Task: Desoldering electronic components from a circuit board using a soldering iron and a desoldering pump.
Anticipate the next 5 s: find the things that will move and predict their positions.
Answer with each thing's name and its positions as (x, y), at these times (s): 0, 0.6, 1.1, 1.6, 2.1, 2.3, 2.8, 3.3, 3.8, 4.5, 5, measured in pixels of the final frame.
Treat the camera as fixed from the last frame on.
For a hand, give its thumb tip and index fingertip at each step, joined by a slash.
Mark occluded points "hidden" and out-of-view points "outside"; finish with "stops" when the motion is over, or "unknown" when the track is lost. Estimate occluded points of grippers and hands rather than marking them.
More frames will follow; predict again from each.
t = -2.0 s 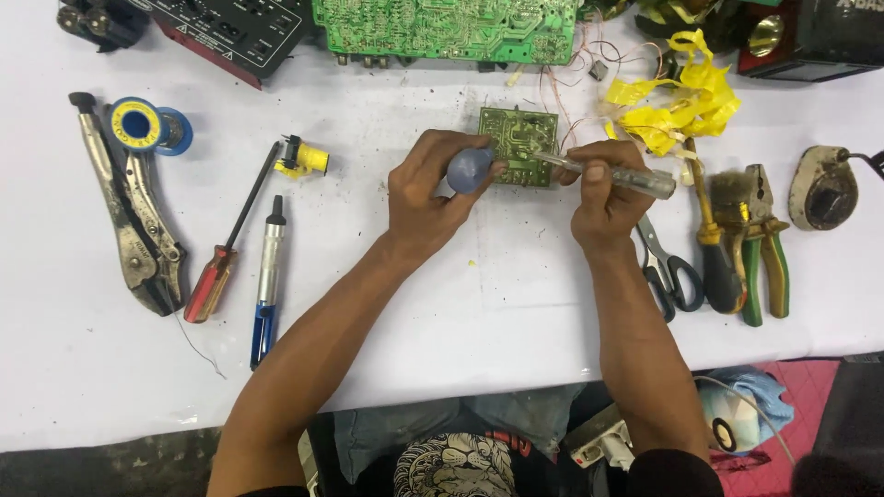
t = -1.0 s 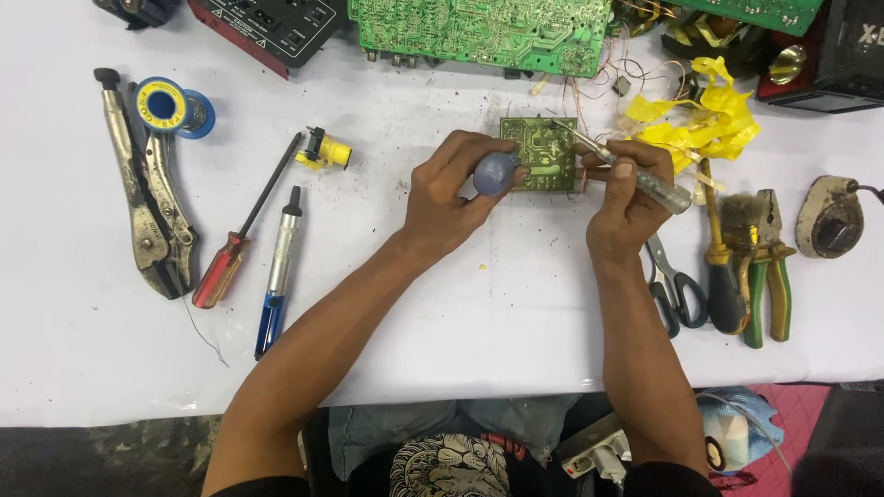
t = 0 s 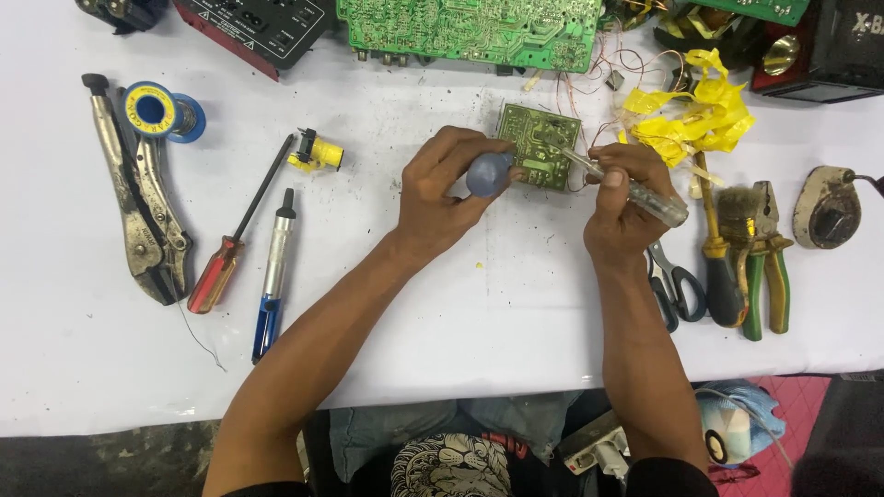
small green circuit board: (537, 146) (542, 145) (539, 149) (538, 146) (534, 150) (531, 166) (498, 189) (511, 176) (509, 172) (507, 169) (501, 168)
blue-handled screwdriver: (488, 174) (491, 180) (490, 178) (490, 176) (462, 158) (443, 158) (438, 157) (456, 164) (480, 179) (485, 152) (481, 147)
clear-handled tester screwdriver: (626, 188) (639, 179) (608, 162) (625, 195) (581, 129) (586, 143) (543, 195) (554, 158) (603, 180) (610, 176) (599, 184)
left hand: (518, 166)/(509, 146) (524, 178)/(517, 154) (524, 179)/(511, 155) (523, 174)/(513, 154) (502, 156)/(480, 129) (483, 145)/(460, 127) (479, 144)/(454, 127) (499, 155)/(480, 126) (520, 179)/(508, 156) (509, 169)/(482, 169) (505, 159)/(479, 152)
right hand: (618, 168)/(604, 164) (631, 163)/(618, 152) (608, 162)/(591, 139) (613, 180)/(598, 168) (545, 149)/(554, 106) (545, 162)/(553, 123) (511, 208)/(514, 205) (500, 201)/(528, 139) (580, 197)/(579, 163) (591, 170)/(586, 161) (587, 190)/(575, 171)

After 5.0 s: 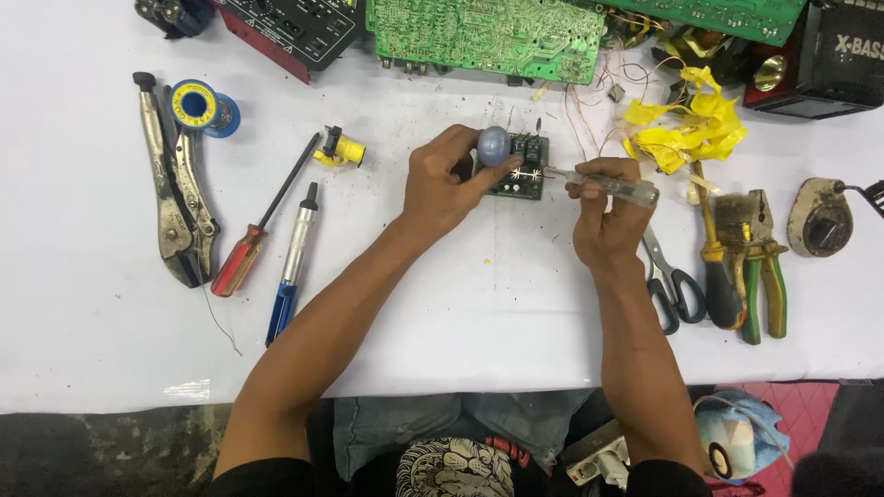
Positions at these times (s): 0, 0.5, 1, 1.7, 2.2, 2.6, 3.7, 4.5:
blue-handled screwdriver: (493, 146) (498, 150) (497, 150) (507, 156) (497, 152) (496, 150) (507, 149) (510, 159)
clear-handled tester screwdriver: (602, 184) (591, 185) (582, 182) (590, 188) (591, 192) (596, 185) (583, 171) (588, 182)
right hand: (591, 187)/(580, 172) (587, 184)/(586, 166) (589, 190)/(580, 171) (591, 192)/(589, 176) (587, 193)/(586, 181) (594, 190)/(591, 173) (585, 180)/(582, 155) (582, 182)/(584, 168)

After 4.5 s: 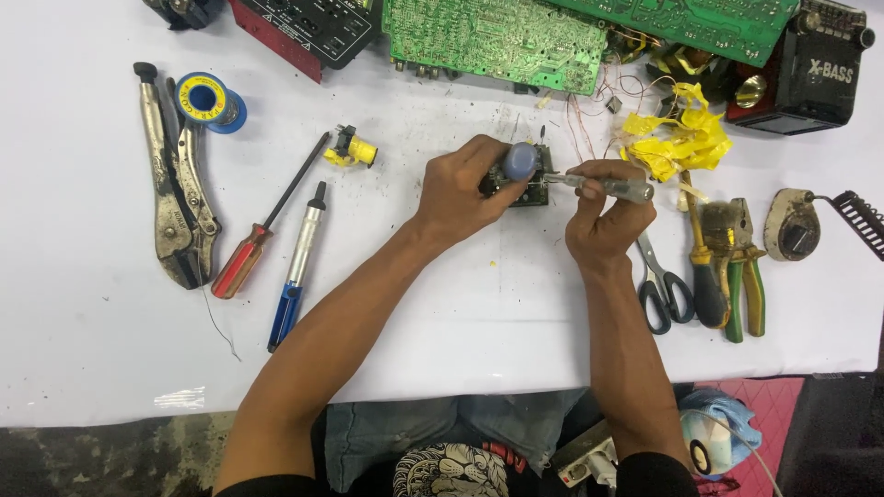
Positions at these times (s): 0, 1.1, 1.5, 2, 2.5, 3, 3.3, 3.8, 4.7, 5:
blue-handled screwdriver: (521, 162) (522, 158) (507, 150) (507, 144) (508, 142) (512, 148) (514, 152) (520, 155) (516, 153) (530, 178)
clear-handled tester screwdriver: (597, 185) (588, 178) (572, 189) (572, 190) (574, 187) (580, 181) (586, 180) (594, 183) (592, 185) (616, 212)
left hand: (529, 175)/(512, 157) (528, 175)/(513, 152) (525, 161)/(500, 152) (520, 154)/(501, 140) (519, 156)/(502, 138) (522, 160)/(505, 140) (521, 163)/(507, 143) (522, 166)/(511, 142) (523, 166)/(509, 142) (538, 191)/(524, 167)
right hand: (593, 185)/(591, 172) (584, 177)/(581, 166) (560, 189)/(565, 175) (566, 191)/(567, 177) (571, 190)/(568, 173) (579, 183)/(574, 169) (584, 182)/(586, 167) (595, 186)/(592, 168) (590, 189)/(588, 173) (615, 212)/(607, 191)

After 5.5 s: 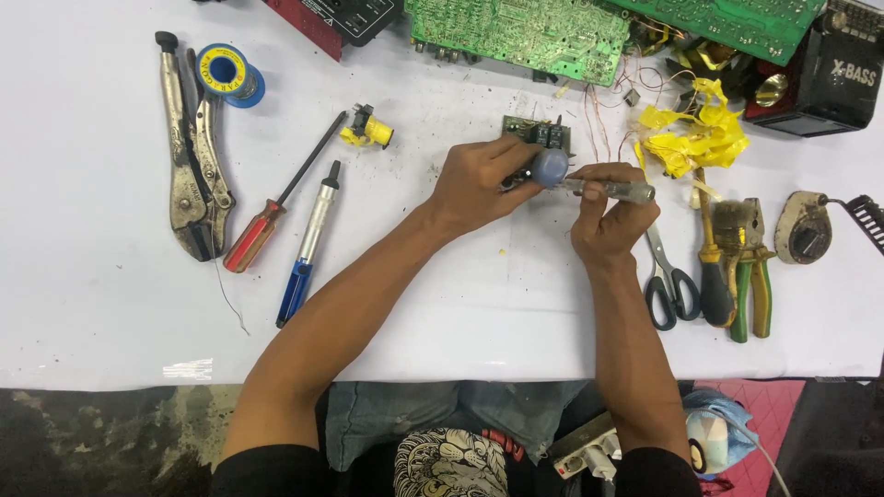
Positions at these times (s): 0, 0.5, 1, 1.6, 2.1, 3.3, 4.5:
blue-handled screwdriver: (551, 167) (552, 182) (545, 169) (542, 144) stops
clear-handled tester screwdriver: (605, 189) (611, 191) (619, 206) (621, 195) (606, 172) stops
left hand: (546, 179)/(542, 153) (548, 184)/(547, 164) (546, 171)/(542, 149) (537, 159)/(527, 136) (538, 158)/(530, 133) (538, 161)/(529, 138) (542, 157)/(536, 134)
right hand: (593, 185)/(591, 179) (602, 182)/(599, 176) (619, 202)/(616, 192) (625, 196)/(618, 178) (610, 176)/(608, 162) (606, 173)/(613, 163) (605, 166)/(608, 156)

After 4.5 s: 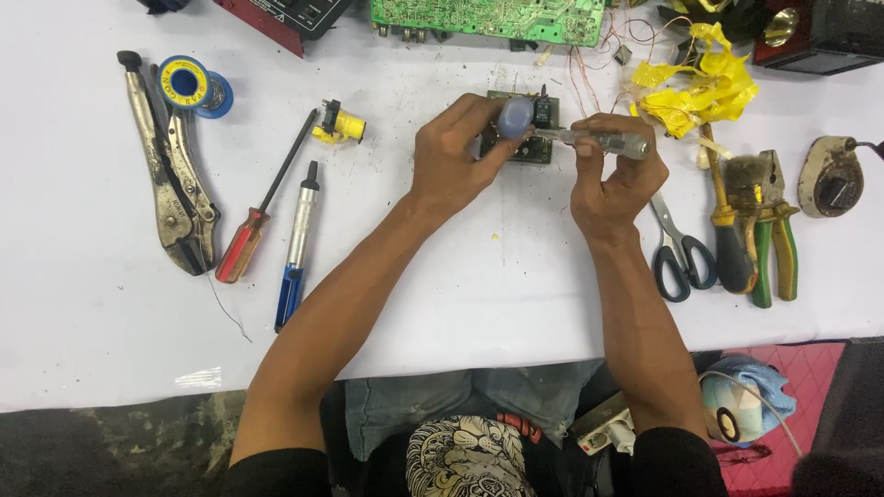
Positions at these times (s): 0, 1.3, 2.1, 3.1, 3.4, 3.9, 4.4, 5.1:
blue-handled screwdriver: (515, 119) (510, 118) (510, 117) (503, 106) (503, 108) (494, 101) (500, 104) (504, 109)
clear-handled tester screwdriver: (590, 139) (578, 162) (584, 141) (563, 152) (559, 151) (563, 139) (562, 139) (571, 141)
left hand: (522, 135)/(512, 111) (521, 126)/(505, 119) (518, 121)/(504, 107) (512, 116)/(493, 120) (516, 116)/(500, 104) (512, 113)/(494, 92) (515, 117)/(498, 105) (515, 121)/(503, 106)
right hand: (588, 138)/(593, 127) (566, 160)/(584, 150) (578, 135)/(590, 127) (544, 152)/(561, 138) (539, 150)/(559, 138) (553, 137)/(565, 125) stops

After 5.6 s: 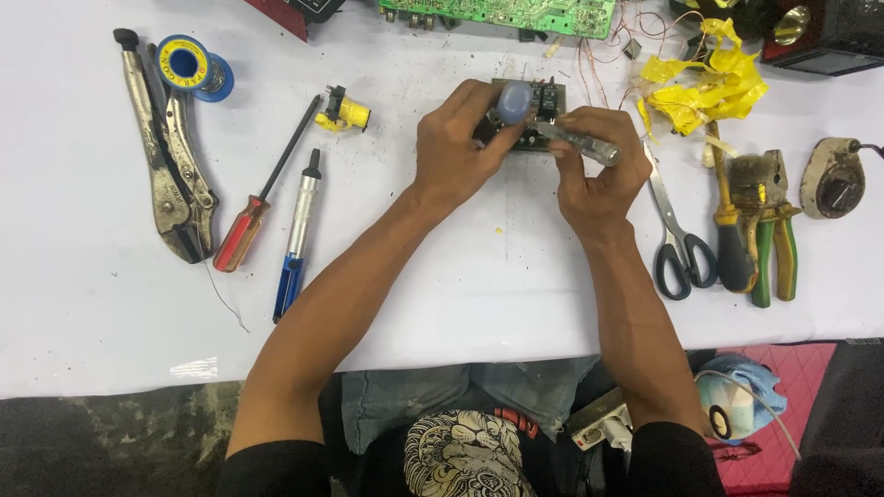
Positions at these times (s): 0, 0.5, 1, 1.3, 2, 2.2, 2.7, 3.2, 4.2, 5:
clear-handled tester screwdriver: (575, 139) (576, 142) (579, 147) (616, 145) (608, 140) (612, 138) (612, 144) (599, 142) (608, 144) (637, 157)
left hand: (520, 115)/(513, 93) (525, 112)/(513, 97) (523, 120)/(517, 95) (535, 124)/(516, 114) (533, 126)/(517, 112) (535, 123)/(517, 110) (533, 123)/(515, 112) (530, 121)/(518, 107) (531, 120)/(521, 97) (531, 126)/(525, 103)
right hand: (555, 137)/(574, 125) (558, 137)/(576, 127) (566, 146)/(580, 135) (610, 148)/(613, 135) (604, 132)/(609, 129) (608, 132)/(612, 128) (605, 133)/(615, 131) (592, 132)/(602, 129) (605, 133)/(616, 129) (631, 151)/(647, 142)

